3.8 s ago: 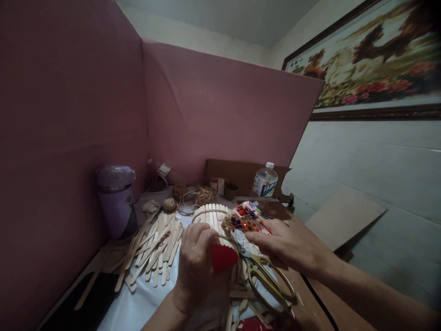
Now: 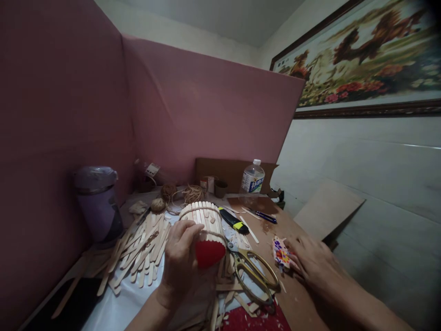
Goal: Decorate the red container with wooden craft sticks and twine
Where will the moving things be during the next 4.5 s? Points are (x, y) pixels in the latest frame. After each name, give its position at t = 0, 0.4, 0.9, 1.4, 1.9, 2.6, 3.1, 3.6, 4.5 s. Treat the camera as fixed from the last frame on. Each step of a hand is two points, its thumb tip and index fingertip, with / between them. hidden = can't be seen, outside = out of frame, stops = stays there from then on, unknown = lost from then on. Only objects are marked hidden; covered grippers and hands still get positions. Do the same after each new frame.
left hand: (197, 235)/(205, 228) (203, 235)/(200, 219) (191, 225)/(198, 218) (199, 215)/(203, 208) (201, 219)/(207, 212) (201, 220)/(207, 213) (201, 220)/(206, 214) (197, 220)/(202, 214) (193, 217)/(183, 203)
right hand: (285, 248)/(281, 248) (212, 230)/(205, 231) (207, 218)/(210, 225) (217, 221)/(213, 227) (217, 224)/(211, 227) (222, 229)/(211, 221) (220, 233)/(206, 222) (222, 232)/(210, 224) (214, 228)/(223, 206)

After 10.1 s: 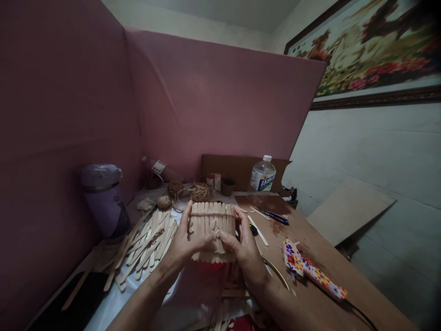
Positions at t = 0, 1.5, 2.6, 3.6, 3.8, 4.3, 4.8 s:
left hand: (211, 229)/(191, 202) (207, 225)/(192, 203) (207, 227)/(190, 202) (208, 224)/(190, 203) (205, 221)/(190, 202) (192, 217)/(187, 202) (196, 226)/(201, 225)

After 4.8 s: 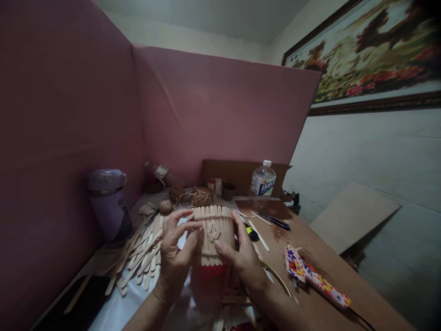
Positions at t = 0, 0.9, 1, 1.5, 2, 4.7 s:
left hand: (197, 229)/(202, 229) (173, 213)/(180, 216) (171, 214)/(179, 221) (200, 229)/(206, 228) (195, 224)/(197, 233) (203, 230)/(193, 209)
right hand: (219, 241)/(231, 211) (217, 241)/(230, 211) (218, 240)/(230, 211) (221, 239)/(228, 211) (222, 239)/(227, 210) (232, 231)/(233, 211)

